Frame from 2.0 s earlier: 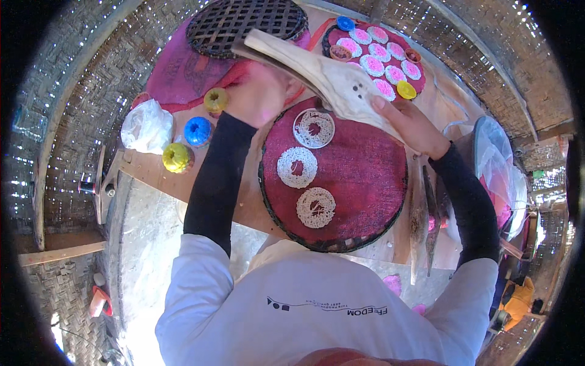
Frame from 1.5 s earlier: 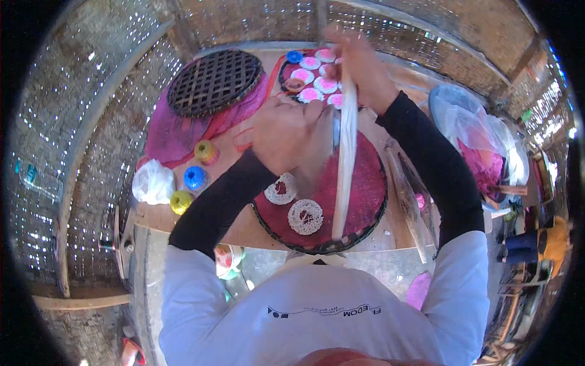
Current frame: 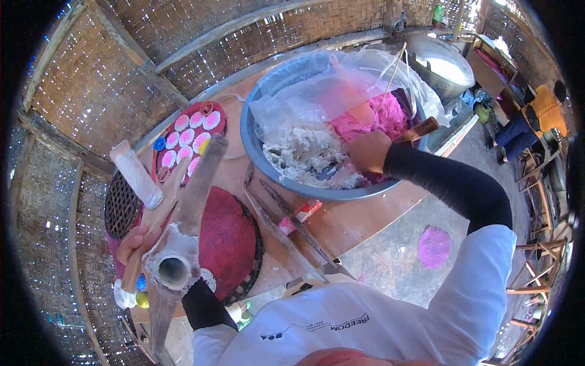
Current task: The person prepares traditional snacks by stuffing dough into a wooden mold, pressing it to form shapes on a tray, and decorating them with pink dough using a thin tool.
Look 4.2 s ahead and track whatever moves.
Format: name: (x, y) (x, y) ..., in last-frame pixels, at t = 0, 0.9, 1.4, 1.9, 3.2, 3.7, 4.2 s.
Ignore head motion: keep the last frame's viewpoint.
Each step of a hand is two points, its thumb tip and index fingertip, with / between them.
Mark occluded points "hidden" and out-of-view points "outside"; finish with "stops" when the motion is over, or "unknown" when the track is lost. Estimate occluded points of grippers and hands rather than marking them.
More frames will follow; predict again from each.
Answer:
light wooden press plunger: (157, 212) (167, 202) (182, 169) (138, 190) (146, 202) (135, 187) (176, 213)
dark wooden press barrel with handles: (173, 268) (184, 229) (227, 186) (167, 192) (183, 216) (163, 190) (110, 219)
thin dough spatula: (336, 165) (322, 159) (233, 186) (205, 182) (195, 240) (216, 213) (334, 164)
left hand: (165, 241)/(137, 239) (185, 208)/(159, 211) (202, 171)/(179, 164) (174, 181)/(158, 177) (177, 205)/(169, 203) (158, 185)/(147, 180) (133, 208)/(123, 194)
right hand: (360, 158)/(360, 157) (342, 159)/(339, 156) (268, 192)/(264, 177) (268, 219)/(263, 200) (230, 261)/(212, 245) (255, 245)/(247, 229) (339, 153)/(346, 150)

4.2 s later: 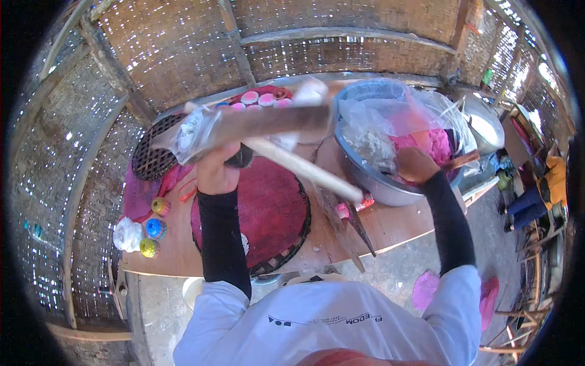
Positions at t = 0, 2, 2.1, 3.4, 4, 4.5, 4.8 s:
light wooden press plunger: (274, 154) (206, 152) (208, 154) (221, 154) (167, 149) stops
dark wooden press barrel with handles: (194, 134) (198, 170) (200, 171) (208, 169) (165, 173) (169, 167) (169, 167)
white ring mold: hidden (211, 198) (211, 198) (211, 198) (222, 197) (231, 199) (234, 197)
left hand: (232, 132)/(222, 117) (144, 132)/(164, 114) (149, 132)/(164, 118) (212, 184)/(211, 157) (178, 177)/(169, 158) (180, 175)/(173, 157) (181, 178)/(175, 160)
right hand: (396, 162)/(400, 163) (232, 159)/(236, 179) (232, 160)/(237, 179) (225, 164)/(235, 174) (228, 214)/(202, 204) (219, 212)/(216, 176) (219, 211)/(217, 175)

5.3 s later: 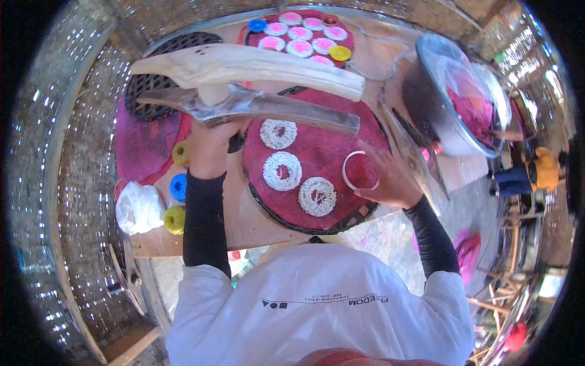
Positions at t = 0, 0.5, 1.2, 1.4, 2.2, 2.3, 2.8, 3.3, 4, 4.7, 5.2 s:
light wooden press plunger: (219, 66) (332, 147) (424, 130) (421, 134) (305, 162) (299, 163) (311, 158) (283, 172) (220, 155) (208, 155) (211, 142)
dark wooden press barrel with handles: (218, 103) (299, 160) (387, 128) (389, 135) (298, 187) (294, 188) (309, 185) (282, 193) (236, 194) (223, 185) (223, 173)
white ring mold: (362, 171) (331, 176) (296, 181) (296, 181) (296, 181) (296, 181) (296, 181) (296, 181) (296, 181) (296, 181) (309, 155)
round woven tray with red mesh liner: (316, 160) (316, 160) (312, 158) (304, 162) (314, 166) stops
left hand: (247, 121)/(242, 100) (315, 184)/(304, 137) (266, 210)/(255, 215) (240, 189)/(234, 193) (173, 143)/(192, 143) (174, 149)/(190, 154) (202, 156)/(210, 160) (172, 168)/(185, 174) (263, 180)/(238, 158) (258, 176)/(231, 158) (261, 163)/(240, 144)
right hand: (359, 191)/(361, 140) (380, 200)/(352, 167) (416, 189)/(394, 163) (423, 190)/(399, 169) (334, 163)/(328, 180) (328, 167)/(326, 176) (339, 166)/(350, 172) (313, 186)/(331, 184) (318, 166)/(304, 147) (303, 204)/(296, 157) (311, 184)/(318, 138)

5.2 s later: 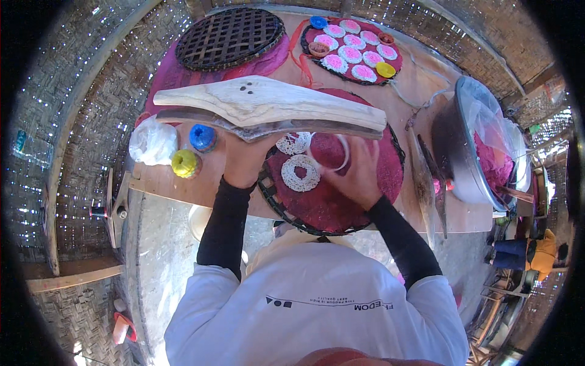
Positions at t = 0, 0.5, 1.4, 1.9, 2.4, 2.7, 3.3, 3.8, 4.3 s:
light wooden press plunger: (247, 99) (320, 108) (508, 175) (388, 54) (433, 100) (440, 104) (428, 105) (410, 102) (434, 70)
dark wooden press barrel with handles: (247, 130) (303, 132) (362, 170) (275, 109) (427, 157) (442, 150) (428, 147) (401, 144) (446, 106)
thin dough spatula: hidden hidden hidden hidden (468, 168) (478, 170) (456, 170) (461, 156) (504, 150)
left hand: (284, 132)/(272, 111) (324, 133)/(316, 110) (374, 178)/(384, 159) (351, 70)/(323, 37) (439, 130)/(420, 99) (449, 142)/(431, 107) (434, 137)/(419, 114) (413, 114)/(391, 110) (449, 106)/(443, 85)
right hand: (322, 176)/(342, 135) (400, 121)/(383, 110) (546, 196)/(545, 177) (481, 147)/(483, 144) (477, 179)/(478, 180) (488, 185)/(486, 183) (461, 187)/(459, 188) (471, 171)/(467, 178) (518, 184)/(520, 171)

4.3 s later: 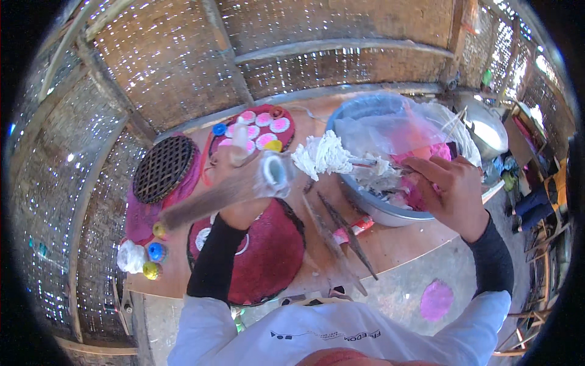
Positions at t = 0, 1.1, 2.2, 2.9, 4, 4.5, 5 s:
light wooden press plunger: (239, 154) (204, 155) (216, 147) (214, 152) (246, 225) (248, 213) (243, 246)
dark wooden press barrel with handles: (272, 172) (229, 170) (235, 170) (241, 164) (169, 195) (201, 234) (240, 262)
thin dough spatula: (366, 164) (255, 192) (300, 172) (294, 200) hidden hidden hidden
left hand: (273, 171)/(262, 156) (241, 168)/(222, 144) (248, 162)/(238, 146) (243, 167)/(228, 150) (182, 205)/(181, 194) (215, 244)/(205, 226) (249, 271)/(242, 251)
right hand: (417, 184)/(409, 168) (297, 231)/(291, 226) (336, 212)/(340, 194) (318, 240)/(320, 224) (259, 215)/(231, 222) (244, 244)/(254, 190) (245, 283)/(247, 228)

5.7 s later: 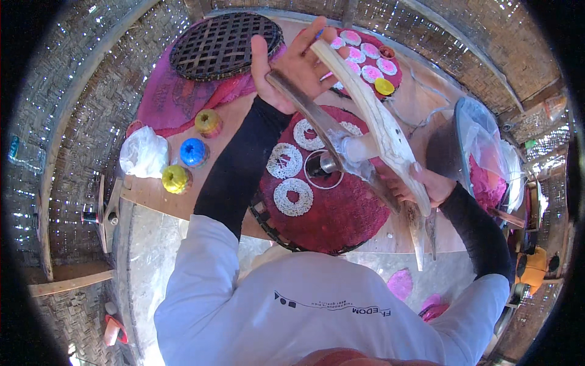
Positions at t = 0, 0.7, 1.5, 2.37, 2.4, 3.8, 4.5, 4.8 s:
light wooden press plunger: (388, 142) (360, 151) (336, 144) (277, 97) (265, 97) (308, 139) (363, 215) (349, 212)
dark wooden press barrel with handles: (347, 154) (335, 164) (319, 163) (270, 138) (260, 139) (282, 165) (339, 225) (330, 224)
white ring mold: (324, 169) (324, 169) (324, 169) (324, 169) (321, 168) (323, 223) stops
left hand: (246, 38)/(315, 21) (268, 80)/(286, 88) (255, 78)/(270, 79) (309, 147)/(301, 120) (299, 145)/(290, 119) (311, 183)/(304, 146) (259, 118)/(288, 143) (249, 133)/(258, 152)
right hand: (406, 169)/(383, 178) (384, 170)/(369, 186) (360, 171)/(362, 186) (343, 175)/(334, 150) (333, 178)/(321, 153) (403, 199)/(402, 170) (384, 222)/(362, 237) (373, 215)/(357, 233)

